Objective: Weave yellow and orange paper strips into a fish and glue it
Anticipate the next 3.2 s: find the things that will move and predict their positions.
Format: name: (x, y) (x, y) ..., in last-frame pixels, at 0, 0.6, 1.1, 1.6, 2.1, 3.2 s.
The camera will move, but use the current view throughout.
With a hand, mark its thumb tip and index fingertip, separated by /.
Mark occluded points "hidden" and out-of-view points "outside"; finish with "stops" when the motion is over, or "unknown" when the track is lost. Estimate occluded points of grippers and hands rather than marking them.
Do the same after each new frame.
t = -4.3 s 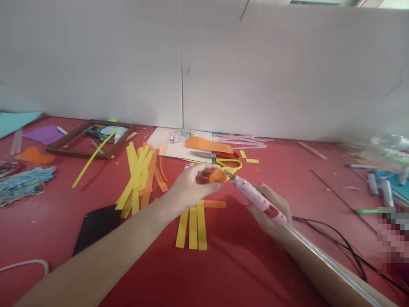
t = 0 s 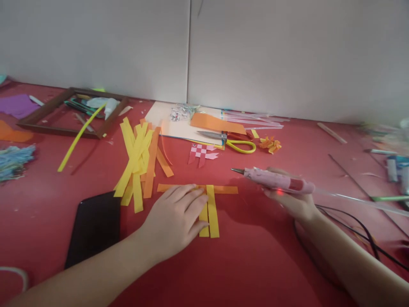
pink hot glue gun: hidden (260, 183) (234, 180) (231, 180) (230, 180) (256, 181)

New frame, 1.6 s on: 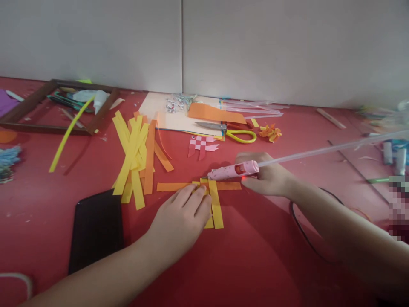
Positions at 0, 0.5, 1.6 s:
pink hot glue gun: (234, 171) (233, 172) (259, 171)
right hand: (245, 178)/(250, 177) (245, 176)/(254, 176) (275, 171)/(262, 172)

